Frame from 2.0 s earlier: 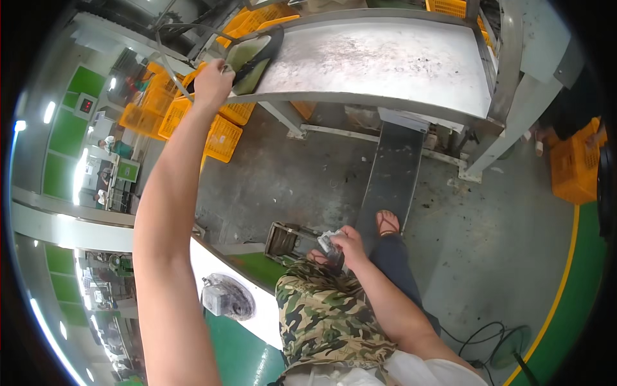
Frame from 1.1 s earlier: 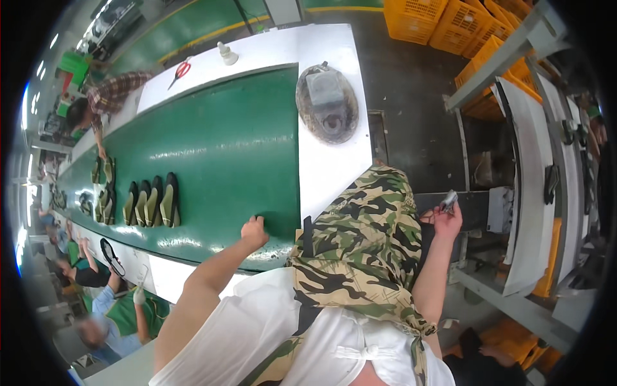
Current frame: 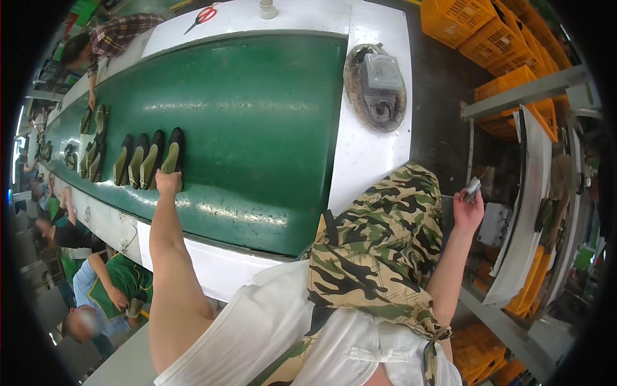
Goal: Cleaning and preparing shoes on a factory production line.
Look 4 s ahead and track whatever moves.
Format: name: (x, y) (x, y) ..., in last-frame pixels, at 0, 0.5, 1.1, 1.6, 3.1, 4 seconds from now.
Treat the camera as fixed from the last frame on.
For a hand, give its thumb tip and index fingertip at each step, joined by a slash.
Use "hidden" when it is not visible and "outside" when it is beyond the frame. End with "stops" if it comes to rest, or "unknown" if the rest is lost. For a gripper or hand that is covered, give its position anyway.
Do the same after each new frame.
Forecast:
crumpled white wiping cloth: (471, 188) (466, 181) (456, 179) (437, 170) (471, 150) (446, 201)
olive and black shoe: (173, 158) (187, 162) (237, 173) (346, 154) (446, 203) (451, 209)
left hand: (177, 172)/(158, 168) (193, 182)/(183, 180) (237, 184)/(227, 175) (332, 163)/(332, 138) (403, 214)/(417, 187) (416, 195)/(429, 179)
right hand: (479, 193)/(477, 185) (475, 185)/(472, 178) (466, 185)/(467, 184) (444, 171)/(444, 172) (473, 152)/(478, 159) (449, 204)/(456, 206)

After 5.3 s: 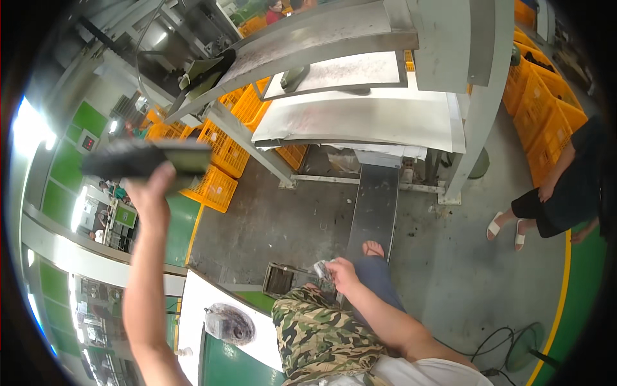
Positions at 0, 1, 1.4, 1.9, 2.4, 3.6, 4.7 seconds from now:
crumpled white wiping cloth: (322, 270) (330, 265) (334, 251) (320, 247) (248, 311) (246, 322) (221, 329)
olive and black shoe: outside outside outside outside outside (191, 381) (188, 367)
left hand: (168, 166)/(149, 144) (200, 201)/(183, 174) outside outside outside (250, 366)/(235, 360) (261, 348)/(246, 338)
right hand: (326, 264)/(331, 264) (333, 260)/(337, 258) (337, 245)/(336, 245) (320, 242)/(318, 240) (248, 312)/(248, 307) (244, 318)/(247, 315) (220, 328)/(222, 323)

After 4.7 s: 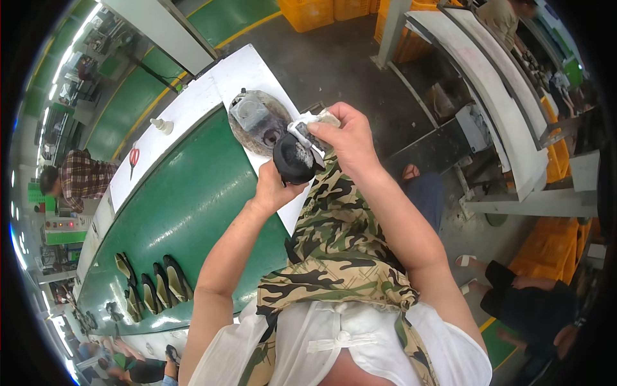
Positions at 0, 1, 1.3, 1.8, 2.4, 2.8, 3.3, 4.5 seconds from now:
crumpled white wiping cloth: (310, 126) (309, 140) (323, 167) (376, 152) (402, 143) (403, 142) (404, 136) (424, 149)
olive and black shoe: (295, 157) (299, 172) (299, 167) (334, 121) outside hidden hidden hidden
left hand: (307, 182)/(300, 159) (289, 192)/(311, 163) (285, 177)/(302, 150) (313, 138)/(322, 118) outside unknown
right hand: (312, 125)/(319, 122) (317, 143)/(324, 137) (332, 167)/(340, 161) (381, 160)/(388, 154) (402, 146)/(405, 147) (404, 143)/(406, 143) (406, 139)/(408, 140) (429, 144)/(426, 143)

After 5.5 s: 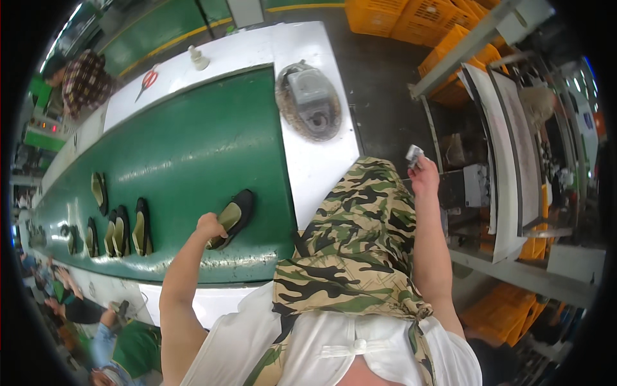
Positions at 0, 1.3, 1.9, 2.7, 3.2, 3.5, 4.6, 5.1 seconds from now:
crumpled white wiping cloth: (414, 155) (392, 156) (403, 123) (389, 152) (387, 192) (400, 204) (428, 178) (432, 181)
olive and black shoe: (229, 219) (358, 163) (367, 169) (361, 180) (353, 173) (353, 168) (531, 86) hidden
left hand: (225, 235)/(215, 222) (362, 173)/(368, 148) (356, 201)/(367, 167) (354, 185)/(364, 170) (348, 173)/(356, 163) (347, 169)/(357, 159) (531, 103)/(535, 87) (514, 131)/(522, 118)
right hand: (422, 155)/(423, 156) (396, 150)/(398, 150) (407, 126)/(413, 128) (396, 155)/(402, 155) (393, 195)/(400, 192) (405, 211)/(416, 206) (430, 180)/(428, 182) (434, 184)/(434, 184)

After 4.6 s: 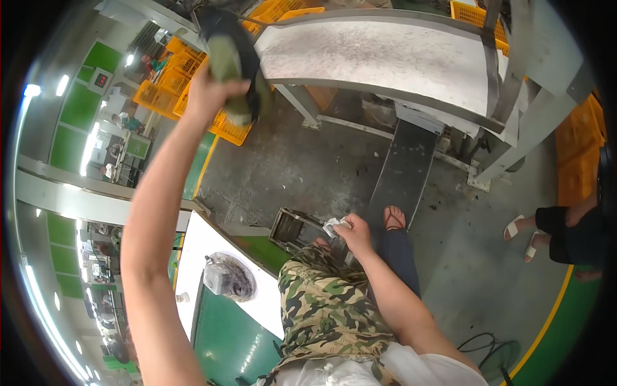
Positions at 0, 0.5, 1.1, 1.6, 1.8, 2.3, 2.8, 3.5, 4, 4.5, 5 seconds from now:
crumpled white wiping cloth: (335, 227) (349, 215) (246, 276) (249, 276) (249, 275) (244, 279) (257, 268) (246, 290) (239, 306) (216, 321) (204, 316)
olive and black shoe: outside outside outside outside (234, 385) (251, 375) (248, 370) (202, 349) (214, 347) (214, 342) (215, 350)
left hand: (244, 84)/(232, 64) (271, 133)/(261, 106) (275, 378)/(264, 379) outside outside (286, 380)/(276, 375) (284, 372)/(273, 368) (249, 336)/(235, 328) (258, 332)/(249, 323) (258, 329)/(243, 321) (258, 349)/(254, 328)
right hand: (336, 227)/(341, 226) (352, 215)/(354, 213) (250, 274)/(249, 270) (252, 274)/(251, 274) (251, 272)/(252, 271) (247, 275)/(247, 275) (255, 266)/(258, 261) (245, 286)/(247, 282) (236, 304)/(238, 299) (214, 319)/(216, 314) (206, 315)/(206, 311)

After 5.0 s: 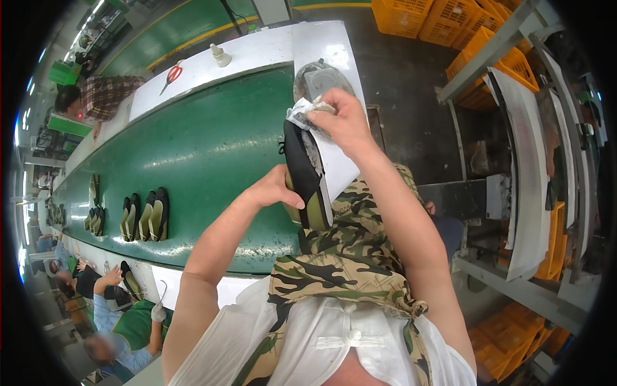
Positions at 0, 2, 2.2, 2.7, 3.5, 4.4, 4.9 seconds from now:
crumpled white wiping cloth: (304, 112) (443, 179) (445, 180) (447, 188) (450, 150) (433, 150) (400, 151)
olive and black shoe: (159, 214) hidden hidden hidden (165, 209) (216, 207) (264, 189)
right hand: (310, 115)/(318, 113) (444, 180)/(445, 182) (446, 181)/(446, 181) (452, 191)/(454, 191) (459, 150)/(458, 149) (440, 149)/(441, 149) (406, 149)/(411, 154)

